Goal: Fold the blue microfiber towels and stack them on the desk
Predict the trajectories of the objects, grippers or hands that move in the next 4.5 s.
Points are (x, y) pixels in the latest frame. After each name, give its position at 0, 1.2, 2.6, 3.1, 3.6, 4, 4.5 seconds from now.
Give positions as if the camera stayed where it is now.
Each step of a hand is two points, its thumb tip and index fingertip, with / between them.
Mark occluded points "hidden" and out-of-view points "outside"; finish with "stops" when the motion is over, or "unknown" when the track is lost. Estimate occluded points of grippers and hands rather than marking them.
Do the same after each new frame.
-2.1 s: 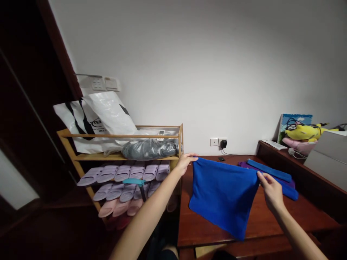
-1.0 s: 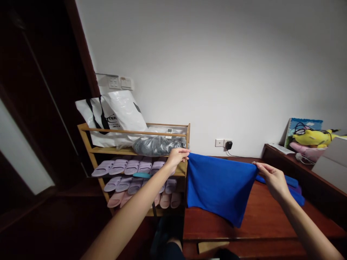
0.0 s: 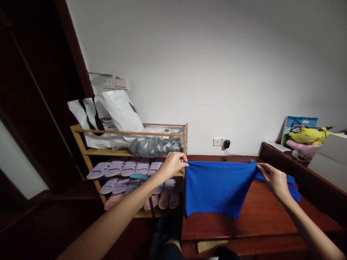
blue microfiber towel: (217, 188) (223, 216) (210, 181) (210, 181) (210, 181) (210, 181) (211, 193)
left hand: (190, 165)/(188, 164) (185, 188)/(177, 181) (205, 189)/(204, 180) (208, 203)/(206, 189) (208, 199)/(206, 189) (208, 215)/(208, 200) (199, 229)/(201, 211)
right hand: (258, 167)/(256, 167) (278, 180)/(277, 178) (212, 188)/(213, 181) (216, 199)/(220, 188) (213, 194)/(214, 187) (215, 216)/(214, 202) (234, 231)/(232, 215)

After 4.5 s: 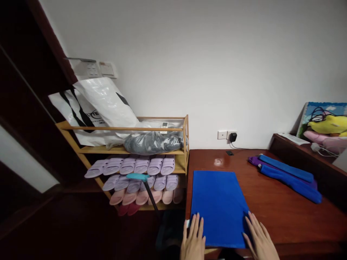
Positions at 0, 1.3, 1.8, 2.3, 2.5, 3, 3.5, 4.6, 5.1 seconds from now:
blue microfiber towel: (218, 204) (209, 169) (209, 164) stops
blue microfiber towel: (289, 181) (289, 181) (289, 181) (289, 181) (289, 181) (289, 183) (279, 202) (221, 228) (219, 221)
left hand: (203, 236)/(206, 217) (203, 194)/(202, 183) (201, 191)/(198, 180) (200, 191)/(198, 181) (199, 190)/(198, 180) stops
right hand: (244, 238)/(241, 219) (220, 192)/(223, 184) (220, 188)/(223, 180) (236, 194)/(237, 185) (264, 192)/(266, 187) (281, 185)/(284, 179) (270, 197)/(270, 197) (217, 218)/(216, 215) (229, 214)/(228, 207)

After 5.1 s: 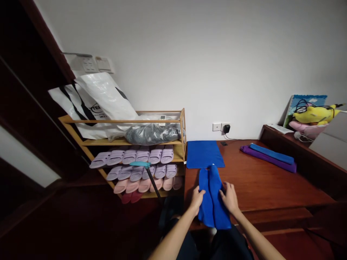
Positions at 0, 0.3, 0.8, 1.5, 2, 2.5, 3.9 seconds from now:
blue microfiber towel: (212, 198) (211, 198) (211, 194) (221, 193) (219, 195) (226, 195) (230, 191)
left hand: (206, 192)/(207, 189) (201, 189)/(201, 188) (204, 199)/(205, 185) (209, 198)/(207, 188) (197, 196)/(200, 193) (196, 195)/(199, 192) (190, 174)/(186, 176)
right hand: (219, 189)/(219, 185) (218, 199)/(216, 187) (219, 193)/(216, 182) (249, 189)/(248, 181) (236, 195)/(236, 186) (251, 191)/(249, 183) (275, 177)/(276, 176)

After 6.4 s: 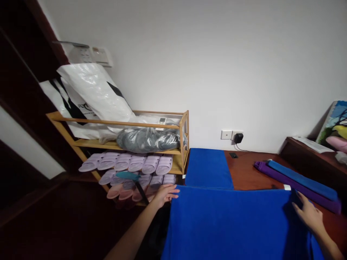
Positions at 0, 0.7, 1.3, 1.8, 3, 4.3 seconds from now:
blue microfiber towel: (236, 224) (233, 217) (239, 226) (244, 227) (246, 227) (304, 255)
left hand: (178, 184)/(175, 186) (182, 180)/(179, 179) (187, 194)/(186, 184) (193, 245)/(194, 222) (231, 185)/(233, 185) (250, 182)/(248, 172)
right hand: (294, 200)/(297, 192) (278, 195)/(288, 185) outside/(290, 247) unknown

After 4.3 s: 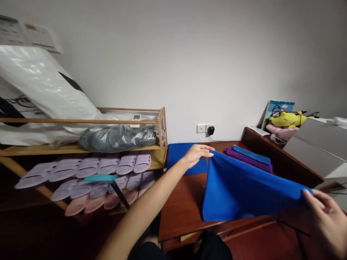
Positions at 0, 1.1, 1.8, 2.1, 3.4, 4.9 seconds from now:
blue microfiber towel: (244, 189) (197, 181) (182, 253) (196, 241) (190, 202) (194, 220)
left hand: (215, 155)/(215, 150) (157, 158)/(157, 149) (119, 204)/(115, 204) (133, 197)/(130, 199) (181, 179)/(180, 171) (157, 205)/(154, 205)
right hand: (306, 195)/(311, 187) (246, 153)/(245, 151) unknown

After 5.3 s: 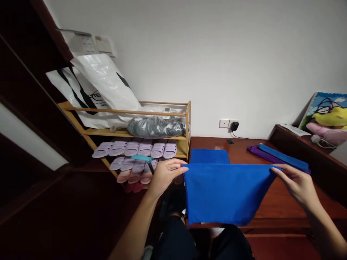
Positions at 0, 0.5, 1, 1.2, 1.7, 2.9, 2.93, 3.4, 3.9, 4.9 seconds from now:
blue microfiber towel: (225, 193) (228, 193) (224, 179) (221, 173) (213, 168) (211, 180) stops
left hand: (188, 168)/(186, 165) (189, 158)/(186, 157) (191, 144)/(189, 144) (194, 143)/(191, 143) (196, 145)/(194, 144) (206, 171)/(207, 164) (206, 170)/(207, 163) (200, 169)/(197, 162) (199, 194)/(201, 181) (198, 202)/(198, 189)
right hand: (272, 170)/(270, 168) (278, 162)/(277, 160) (259, 149)/(258, 150) (250, 147)/(250, 148) (237, 149)/(235, 148) (208, 172)/(208, 166) (207, 171)/(207, 165) (222, 174)/(227, 166) (208, 204)/(210, 188) (216, 204)/(217, 189)

